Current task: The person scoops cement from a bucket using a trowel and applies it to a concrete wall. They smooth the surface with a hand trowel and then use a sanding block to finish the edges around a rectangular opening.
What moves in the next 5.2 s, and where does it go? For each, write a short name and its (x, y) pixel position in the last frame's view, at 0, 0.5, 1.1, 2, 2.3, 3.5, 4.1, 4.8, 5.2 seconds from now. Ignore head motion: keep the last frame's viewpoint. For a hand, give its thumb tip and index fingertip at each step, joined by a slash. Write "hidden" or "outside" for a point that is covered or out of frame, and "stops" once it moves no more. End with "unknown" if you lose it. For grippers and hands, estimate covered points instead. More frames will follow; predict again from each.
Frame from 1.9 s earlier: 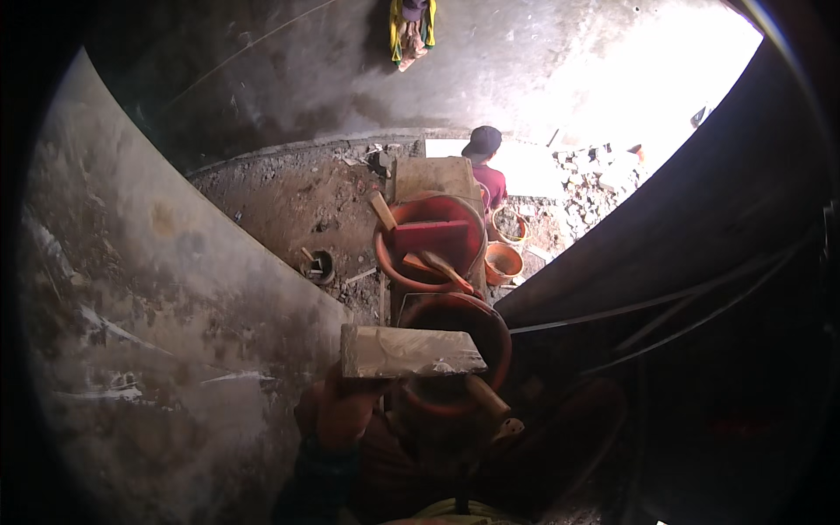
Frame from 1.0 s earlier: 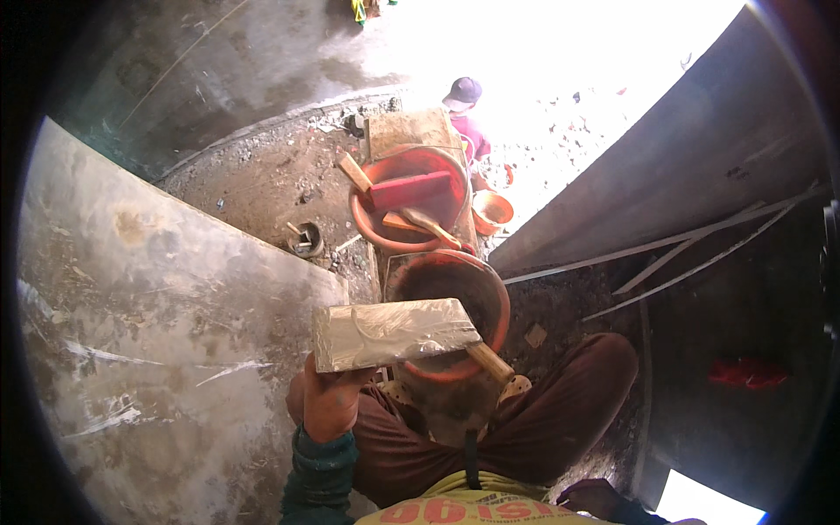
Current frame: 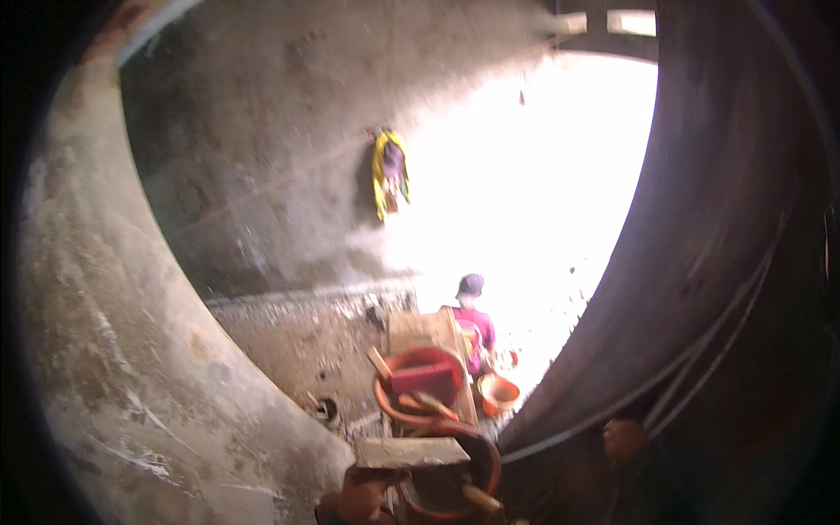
cement-covered rectangular hand float: (409, 453) (398, 422) (425, 434) (448, 416) (481, 277) hidden hidden outside outside
left hand: (386, 468)/(380, 444) (387, 409)/(380, 383) (389, 404)/(383, 378) (414, 364)/(409, 337) (454, 351)/(448, 310) unknown
right hand: (611, 428)/(616, 428) (478, 288)/(475, 285) (441, 263)/(436, 257) (453, 268)/(445, 257) (517, 283)/(498, 263) unknown

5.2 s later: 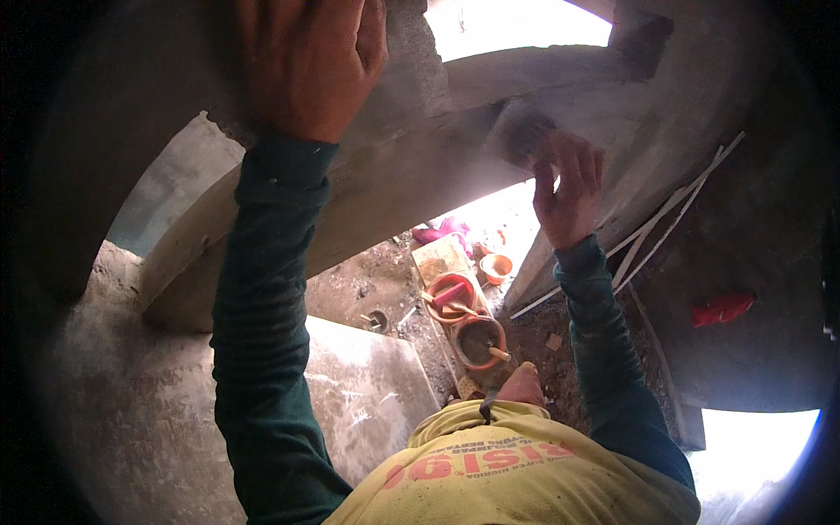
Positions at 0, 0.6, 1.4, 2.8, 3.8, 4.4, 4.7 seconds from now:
cement-covered rectangular hand float: (525, 139) (425, 213) (503, 177) (497, 153) (430, 212) (492, 182) (502, 136)
right hand: (539, 158)/(550, 139) (452, 230)/(435, 208) (524, 193)/(505, 173) (520, 173)/(499, 155) (457, 225)/(433, 203) (511, 198)/(483, 175) (512, 158)/(508, 134)

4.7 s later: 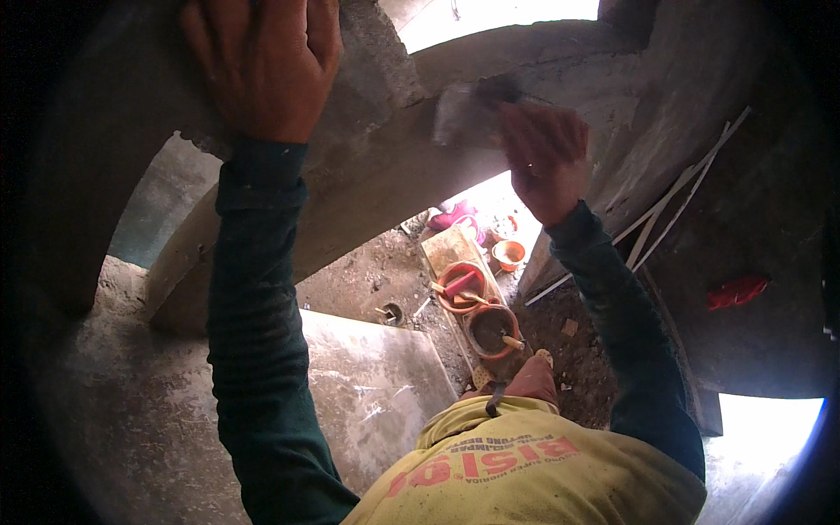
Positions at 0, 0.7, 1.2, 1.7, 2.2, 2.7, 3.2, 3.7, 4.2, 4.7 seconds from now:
cement-covered rectangular hand float: (488, 119) (559, 103) (539, 141) (538, 121) (554, 102) (528, 131) (553, 106) (525, 181) (557, 157) (541, 100)
right hand: (501, 142)/(494, 117) (576, 116)/(562, 91) (555, 163)/(541, 141) (529, 144)/(523, 123) (573, 131)/(554, 100) (544, 151)/(525, 132) (565, 124)/(569, 106) (523, 197)/(520, 167) (574, 174)/(556, 144) (553, 117)/(543, 91)

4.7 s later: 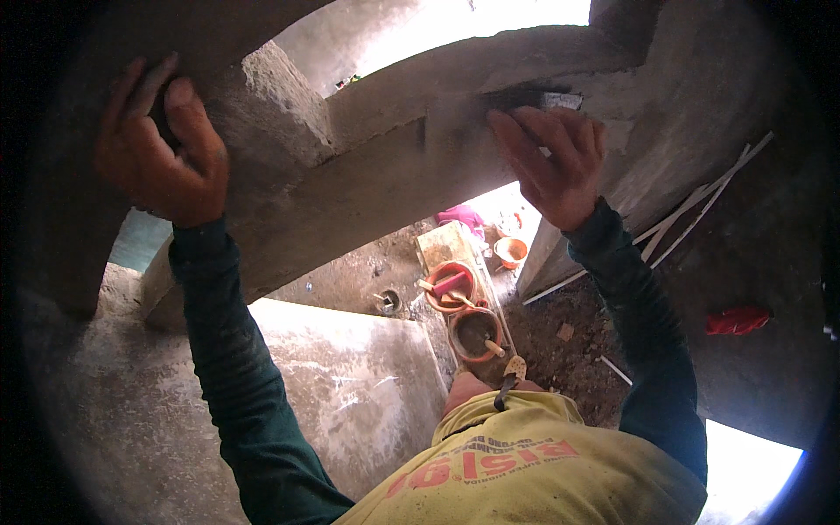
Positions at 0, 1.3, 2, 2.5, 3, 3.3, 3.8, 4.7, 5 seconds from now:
cement-covered rectangular hand float: (499, 129) (494, 172) (526, 122) (509, 133) (460, 155) (497, 116) (433, 178) (482, 131) (450, 127)
left hand: (181, 74)/(169, 60) (185, 65)/(169, 49) (182, 71)/(170, 57) (187, 60)/(176, 53) (195, 64)/(184, 56) (188, 61)/(178, 53) (196, 56)/(185, 49) (188, 59)/(180, 53) (178, 67)/(175, 55)
right hand: (515, 146)/(497, 120) (511, 198)/(501, 178) (526, 96)/(508, 54) (494, 104)/(493, 59) (441, 122)/(443, 83) (464, 76)/(469, 45) (406, 140)/(417, 111) (437, 74)/(457, 70) (402, 84)/(421, 85)

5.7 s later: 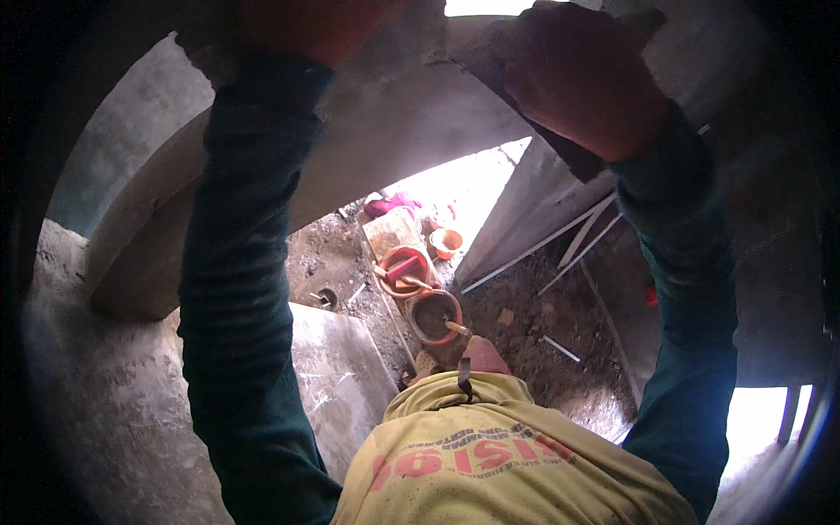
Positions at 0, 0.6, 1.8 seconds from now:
cement-covered rectangular hand float: (532, 98) (542, 76) (593, 66)
right hand: (524, 55)/(518, 62) (500, 35)/(504, 41) (554, 28)/(556, 23)

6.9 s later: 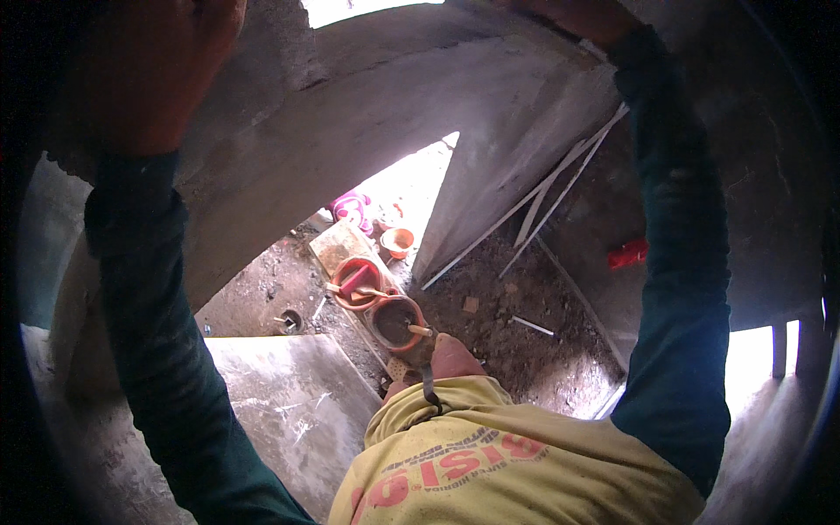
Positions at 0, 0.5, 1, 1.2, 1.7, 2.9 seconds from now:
cement-covered rectangular hand float: (551, 26) (580, 39) (598, 75) (590, 186) (503, 276) (398, 350)
right hand: (529, 13)/outside (570, 23)/(559, 15) (625, 60)/(610, 43) (630, 171)/(616, 157) (516, 281)/(503, 272) (413, 358)/(409, 350)

